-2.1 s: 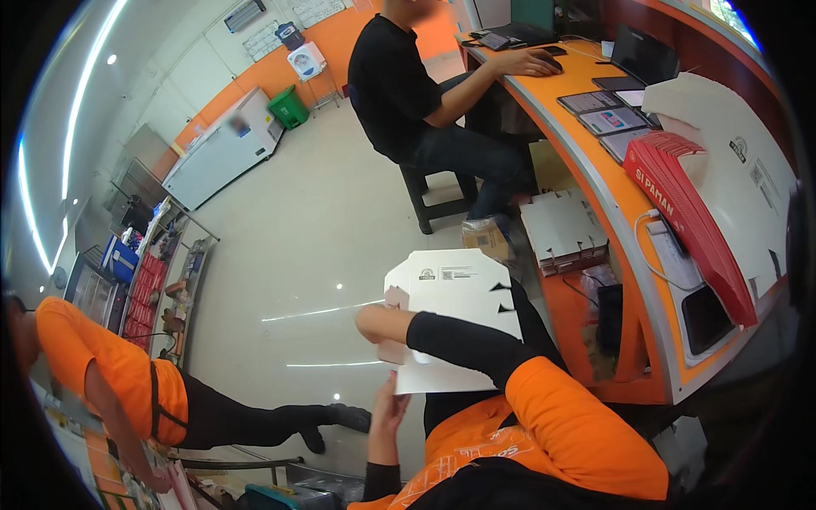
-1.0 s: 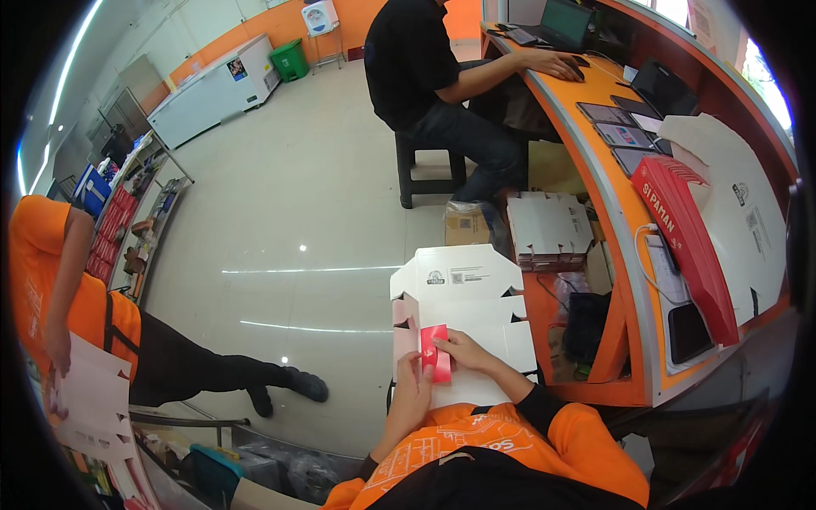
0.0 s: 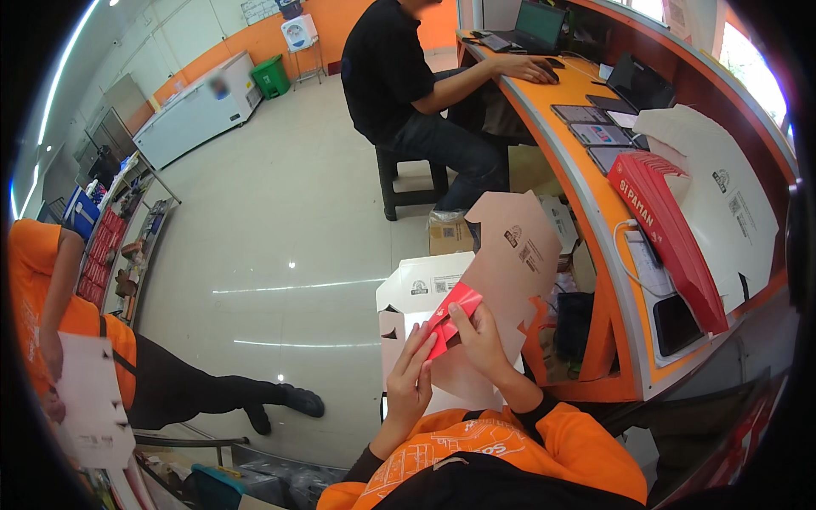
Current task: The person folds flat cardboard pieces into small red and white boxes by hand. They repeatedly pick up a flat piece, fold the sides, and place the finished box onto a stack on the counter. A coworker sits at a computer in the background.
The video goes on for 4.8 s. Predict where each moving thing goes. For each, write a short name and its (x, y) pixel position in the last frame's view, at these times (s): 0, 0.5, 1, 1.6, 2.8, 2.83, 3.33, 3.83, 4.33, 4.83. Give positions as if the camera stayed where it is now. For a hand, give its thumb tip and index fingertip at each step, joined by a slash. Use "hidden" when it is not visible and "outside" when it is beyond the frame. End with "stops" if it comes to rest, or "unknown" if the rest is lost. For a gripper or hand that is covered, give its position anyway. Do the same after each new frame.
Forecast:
red and white cardboard box: (491, 293) (471, 305) (481, 274) (471, 249) (712, 209) (709, 204) (702, 210) stops
red and white cardboard box: (411, 306) (411, 306) (411, 306) (411, 306) (411, 306) (411, 306) (411, 306) (411, 306) (529, 311) (479, 303)
left hand: (430, 357)/(435, 336) (444, 358)/(413, 310) (413, 347)/(390, 305) (402, 292)/(396, 272) (422, 373)/(389, 340) (420, 373)/(388, 341) (421, 376)/(393, 341) (414, 387)/(386, 353) (408, 395)/(402, 357) (397, 370)/(380, 349)
right hand: (453, 306)/(447, 305) (474, 342)/(457, 310) (462, 316)/(476, 289) (464, 314)/(452, 292) (679, 232)/(681, 222) (679, 229)/(684, 215) (743, 361)/(757, 360) (722, 331)/(705, 335) (711, 408)/(704, 394) (407, 374)/(414, 366)

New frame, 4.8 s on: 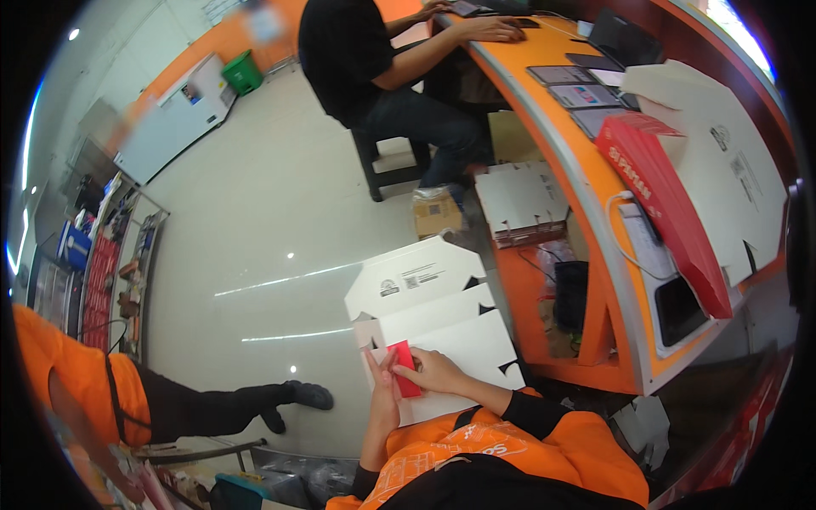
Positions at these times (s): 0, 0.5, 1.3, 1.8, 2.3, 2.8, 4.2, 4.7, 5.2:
red and white cardboard box: (431, 331) (419, 318) (436, 283) (443, 284) (439, 286) (477, 306) (418, 308) (426, 314) (389, 302)
left hand: (385, 370)/(368, 346) (389, 414)/(394, 370) (428, 374)/(417, 345) (425, 371)/(416, 341) (421, 362)/(408, 332) (433, 380)/(405, 338) (407, 376)/(364, 343) (405, 381)/(361, 346) (359, 351)/(342, 330)
right hand: (398, 369)/(406, 359) (412, 357)/(405, 353) (426, 343)/(417, 345) (429, 339)/(422, 344) (426, 347)/(421, 348) (505, 353)/(480, 318) (447, 325)/(455, 299) (443, 335)/(445, 312) (399, 374)/(386, 341)

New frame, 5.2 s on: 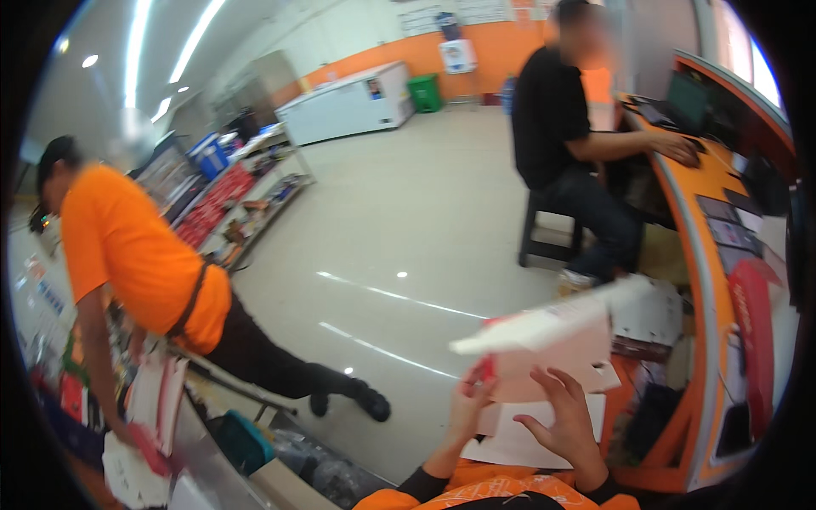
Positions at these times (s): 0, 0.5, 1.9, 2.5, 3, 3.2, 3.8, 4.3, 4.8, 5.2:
red and white cardboard box: (551, 351) (755, 249) (787, 319) stops
red and white cardboard box: (516, 440) (516, 440) (548, 392) (582, 377) (606, 374) (605, 367) (614, 375) (596, 369) (620, 313) hidden
left hand: (496, 382)/(487, 358) (479, 399)/(472, 382) (493, 394)/(505, 391) (515, 442)/(527, 399) (537, 415)/(552, 400) (540, 416)/(556, 396) (531, 419)/(536, 376) (540, 422)/(535, 380) (510, 400)/(517, 360) (495, 425)/(464, 385)
right hand: (528, 413)/(535, 381) (717, 393)/(726, 358) (515, 415)/(526, 410) (564, 383)/(559, 377) (574, 388)/(558, 393) (570, 395)/(553, 396) (637, 399)/(619, 374) (578, 399)/(591, 373) (614, 396)/(605, 373) unknown

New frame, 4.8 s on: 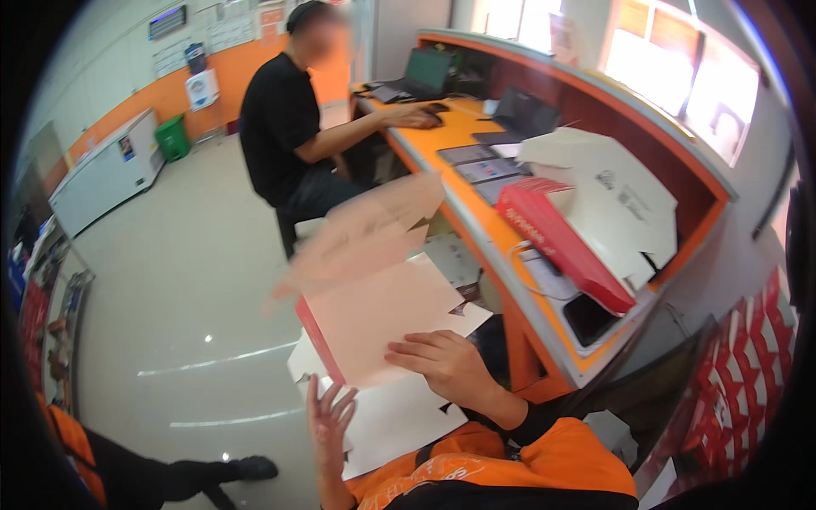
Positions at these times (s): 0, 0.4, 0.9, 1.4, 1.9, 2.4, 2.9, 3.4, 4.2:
red and white cardboard box: (376, 293) (650, 187) (616, 206) (578, 216) stops
red and white cardboard box: (395, 418) (395, 418) (395, 418) (366, 401) (386, 394) (343, 397) (357, 386) (369, 384) (348, 405)
left hand: (327, 418)/(314, 378) (352, 437)/(298, 420) (344, 432)/(322, 408) (381, 425)/(342, 403) (383, 423)/(344, 401) (372, 415)/(351, 400) (364, 415)/(351, 401) (366, 415)/(353, 402) (438, 482)/(438, 473)
right hand: (422, 363)/(395, 351) (612, 265)/(604, 231) (595, 235)/(588, 229) (631, 225)/(635, 223) (651, 282)/(654, 285) (546, 421)/(544, 376) (320, 422)/(313, 386) (314, 421)/(308, 379) outside

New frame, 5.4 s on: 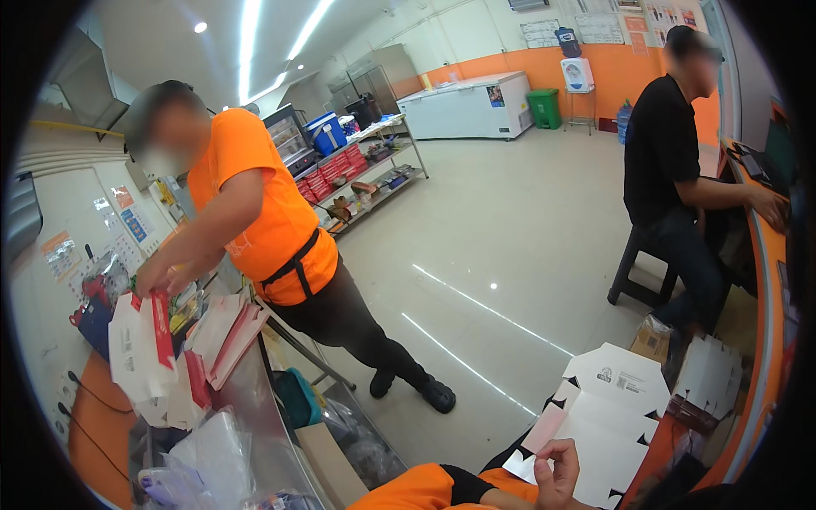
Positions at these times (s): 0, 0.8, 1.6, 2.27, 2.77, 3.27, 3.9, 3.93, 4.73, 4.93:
red and white cardboard box: (597, 423) (604, 423) (636, 406) (663, 393) (643, 415) (650, 427) (634, 423) (631, 426) (655, 430) (650, 424)
left hand: outside (555, 429)/(554, 414) (559, 463)/(580, 417) (599, 450)/(614, 414) (588, 464)/(602, 417) (576, 455)/(595, 409) (573, 454)/(588, 409) (576, 455)/(592, 409) (591, 460)/(599, 411) (589, 457)/(587, 413)
right hand: (536, 461)/(539, 454) (563, 421)/(569, 432) (617, 407)/(615, 402) (618, 413)/(618, 404) (625, 441)/(620, 422) (618, 446)/(637, 428) (613, 440)/(636, 426) (617, 439)/(639, 423) (591, 445)/(612, 431) (580, 452)/(606, 435)

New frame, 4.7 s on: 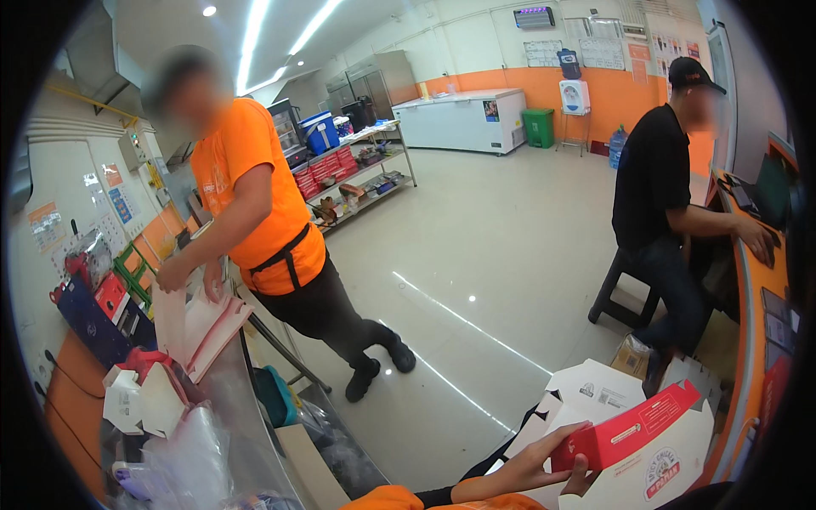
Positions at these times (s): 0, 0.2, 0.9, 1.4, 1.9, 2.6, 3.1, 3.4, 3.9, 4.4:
red and white cardboard box: (637, 444) (633, 438) (587, 432) (563, 453) (665, 431) hidden hidden hidden hidden hidden
red and white cardboard box: (574, 405) (574, 405) (574, 405) (574, 405) (574, 405) (574, 405) (574, 405) (599, 430) (603, 427) (663, 397)
left hand: (576, 470)/(585, 424) (572, 468)/(571, 426) (530, 430)/(535, 414) (520, 424)/(530, 416) (517, 421)/(504, 391) (514, 453)/(518, 416) (516, 452)/(528, 421) (533, 457)/(547, 434) (531, 433)/(532, 426) (560, 469)/(579, 439)
right hand: (575, 457)/(594, 444) (564, 463)/(589, 447) (638, 450)/(648, 426) (620, 457)/(615, 453) (709, 474)/(713, 460) unknown

